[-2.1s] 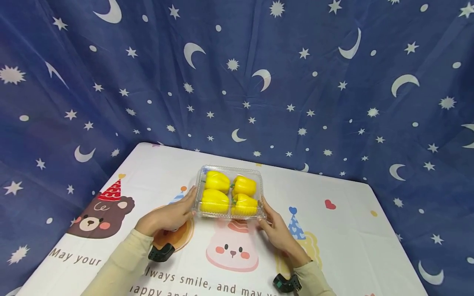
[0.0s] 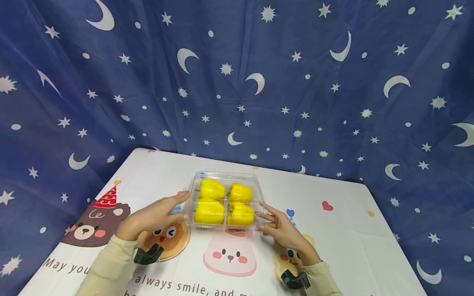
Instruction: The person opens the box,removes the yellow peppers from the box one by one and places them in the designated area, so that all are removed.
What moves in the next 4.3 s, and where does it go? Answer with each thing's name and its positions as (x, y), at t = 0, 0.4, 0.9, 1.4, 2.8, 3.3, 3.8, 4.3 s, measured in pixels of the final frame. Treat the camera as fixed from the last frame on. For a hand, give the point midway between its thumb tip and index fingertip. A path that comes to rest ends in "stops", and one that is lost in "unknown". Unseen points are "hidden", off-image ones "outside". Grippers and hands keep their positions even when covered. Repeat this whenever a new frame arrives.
left hand: (190, 204) (190, 197) (190, 191) (188, 179) (192, 161) (195, 163) (196, 167) (195, 188)

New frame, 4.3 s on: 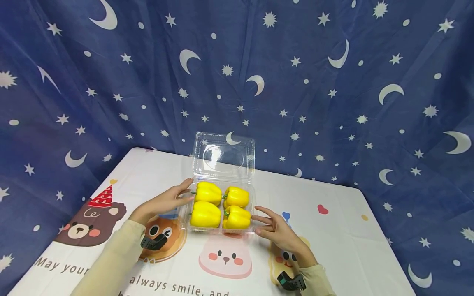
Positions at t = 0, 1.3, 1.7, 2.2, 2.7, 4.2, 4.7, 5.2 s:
left hand: (193, 189) (188, 205) stops
right hand: (254, 219) (254, 219) (256, 212) (249, 211) (238, 218) (230, 222) stops

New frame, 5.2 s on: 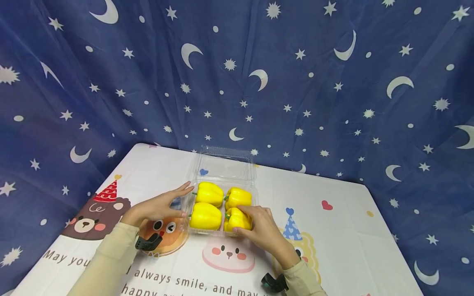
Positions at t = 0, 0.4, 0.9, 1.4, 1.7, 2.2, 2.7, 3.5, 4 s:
yellow bell pepper: (238, 220) (238, 220) (238, 220) (237, 218) (237, 217) (241, 211) (250, 206) (264, 200) (271, 198)
right hand: (234, 218) (234, 217) (235, 217) (237, 214) (238, 212) (244, 206) (252, 203) (267, 195) (273, 194)

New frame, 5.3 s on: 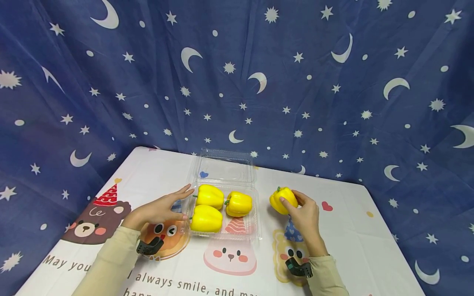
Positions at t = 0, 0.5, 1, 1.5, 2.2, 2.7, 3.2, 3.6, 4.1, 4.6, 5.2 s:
right hand: (286, 194) (288, 196) (290, 197) (292, 198) (292, 200) (292, 200) (294, 198) (296, 194) (282, 192) (263, 199) (253, 204)

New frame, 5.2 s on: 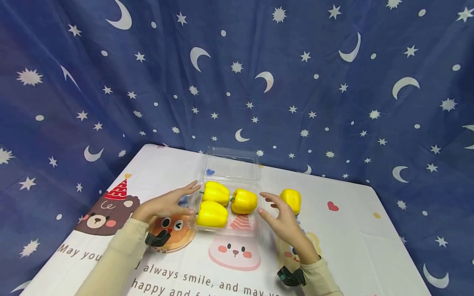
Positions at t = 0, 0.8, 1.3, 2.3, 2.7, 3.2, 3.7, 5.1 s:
yellow bell pepper: (244, 201) (244, 201) (244, 201) (243, 201) (243, 201) (243, 201) (245, 197) (252, 195)
right hand: (258, 202) (247, 198) (243, 197) (243, 199) (242, 198) (242, 199) (243, 194) (251, 193)

